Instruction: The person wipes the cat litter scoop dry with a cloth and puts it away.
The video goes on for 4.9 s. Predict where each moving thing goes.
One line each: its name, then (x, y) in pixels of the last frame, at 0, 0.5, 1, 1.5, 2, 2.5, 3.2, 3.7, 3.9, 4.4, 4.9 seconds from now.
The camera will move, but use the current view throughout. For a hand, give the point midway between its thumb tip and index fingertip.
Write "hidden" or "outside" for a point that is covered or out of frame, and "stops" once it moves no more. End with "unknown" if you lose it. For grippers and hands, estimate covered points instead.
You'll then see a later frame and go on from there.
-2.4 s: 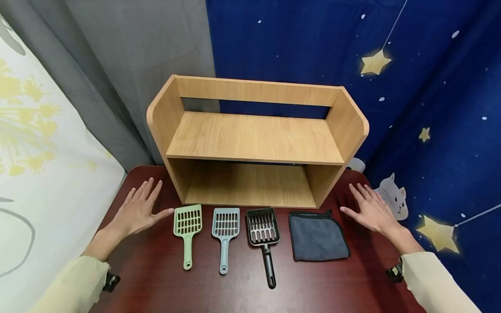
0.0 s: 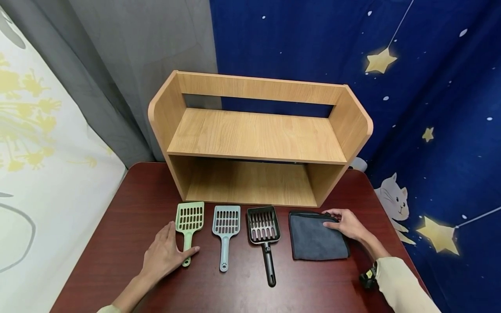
light green litter scoop: (189, 224) (191, 223) (193, 220) (191, 220) (187, 216) (201, 213) (232, 213) (244, 209) stops
folded dark gray cloth: (319, 236) (320, 236) (323, 235) (318, 225) (311, 222) (304, 220) (293, 209) (277, 210) (269, 212) stops
left hand: (180, 236) (177, 238) (177, 239) (172, 237) (164, 231) (179, 224) (209, 219) (224, 214) (231, 215) (236, 215) (238, 213)
right hand: (319, 220) (324, 220) (324, 218) (324, 207) (321, 200) (315, 202) (294, 199) (264, 196) (251, 201) (255, 203) (249, 202)

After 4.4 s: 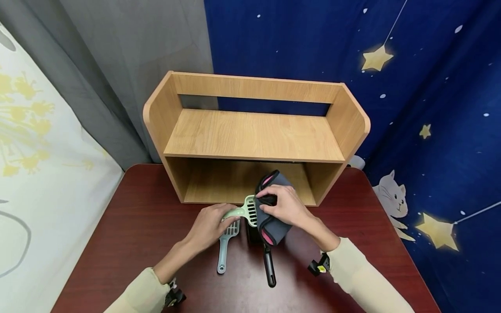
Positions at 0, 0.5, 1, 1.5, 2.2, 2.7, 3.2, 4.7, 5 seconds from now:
light green litter scoop: (249, 210) (247, 209) (251, 211) (253, 211) (263, 227) (265, 227) (258, 225) (261, 212) (267, 211)
folded dark gray cloth: (273, 212) (270, 212) (280, 215) (288, 208) (271, 202) (264, 201) (273, 201) (287, 201) (272, 200)
left hand: (234, 216) (237, 214) (234, 214) (229, 216) (239, 227) (239, 227) (233, 226) (235, 217) (241, 217)
right hand: (254, 203) (248, 202) (266, 202) (287, 196) (274, 197) (268, 196) (274, 195) (290, 185) (281, 185)

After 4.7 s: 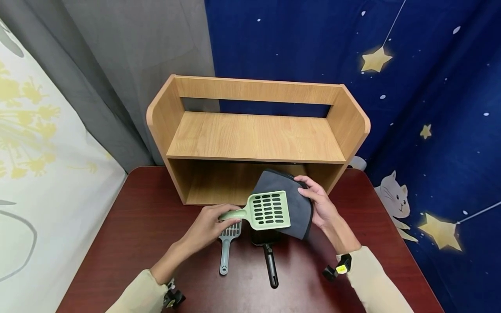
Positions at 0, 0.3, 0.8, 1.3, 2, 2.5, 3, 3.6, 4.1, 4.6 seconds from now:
light green litter scoop: (262, 212) (269, 212) (261, 213) (271, 215) (260, 212) (251, 209) (248, 202) (252, 194) (253, 197) (253, 193)
folded dark gray cloth: (288, 202) (273, 200) (290, 203) (276, 196) (295, 205) (296, 208) (288, 211) (268, 209) (285, 202) (268, 212)
left hand: (237, 218) (243, 217) (237, 219) (246, 220) (235, 217) (227, 215) (225, 209) (236, 207) stops
right hand: (291, 185) (282, 185) (295, 185) (286, 186) (302, 186) (302, 189) (287, 205) (257, 222) (279, 202) (258, 217)

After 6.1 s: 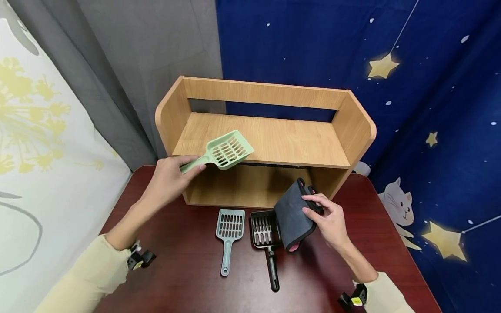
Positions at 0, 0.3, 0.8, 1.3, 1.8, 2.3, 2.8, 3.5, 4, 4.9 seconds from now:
light green litter scoop: (223, 153) (217, 139) (212, 129) stops
folded dark gray cloth: (296, 214) (297, 215) (293, 217) (296, 215) (301, 218) (310, 220) (314, 224) (312, 226) stops
left hand: (198, 162) (195, 148) (196, 138) (200, 139) (210, 138) (205, 154) (222, 202) (220, 236) (217, 236) (207, 235)
right hand: (300, 204) (301, 204) (298, 205) (299, 204) (302, 206) (310, 208) (314, 213) (313, 215) stops

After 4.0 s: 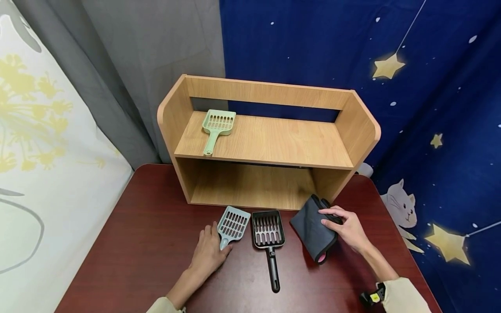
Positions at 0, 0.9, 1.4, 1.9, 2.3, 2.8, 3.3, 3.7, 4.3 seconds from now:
light blue litter scoop: (232, 229) (227, 223) (244, 220) (266, 220) (264, 221) (270, 220) (265, 218) (267, 218) (268, 220)
folded dark gray cloth: (315, 229) (316, 229) (316, 224) (293, 220) (282, 222) (292, 224) (284, 221) (296, 221) (305, 212)
left hand: (218, 235) (208, 234) (225, 226) (249, 224) (258, 224) (259, 223) (258, 220) (253, 219) (247, 222)
right hand: (317, 217) (319, 217) (317, 210) (279, 208) (266, 210) (273, 211) (269, 211) (282, 211) (302, 203)

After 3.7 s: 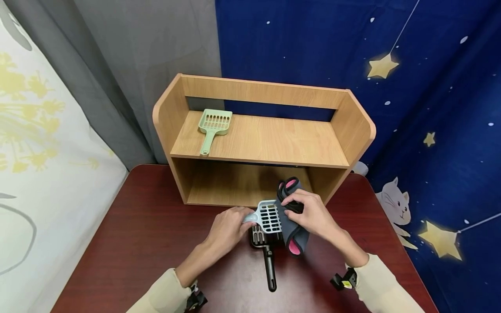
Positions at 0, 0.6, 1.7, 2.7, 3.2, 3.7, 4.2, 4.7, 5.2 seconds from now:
light blue litter scoop: (265, 217) (266, 220) (279, 230) (274, 230) (269, 228) (267, 221) (271, 215) (275, 214) (266, 215)
folded dark gray cloth: (293, 220) (302, 211) (275, 203) (274, 204) (287, 204) (299, 206) (300, 212) (278, 213) (302, 208)
left hand: (250, 219) (245, 222) (258, 229) (253, 230) (248, 228) (246, 224) (249, 220) (253, 220) (245, 220)
right hand: (280, 210) (299, 202) (274, 199) (274, 200) (285, 197) (301, 192) (299, 193) (288, 194) (304, 189)

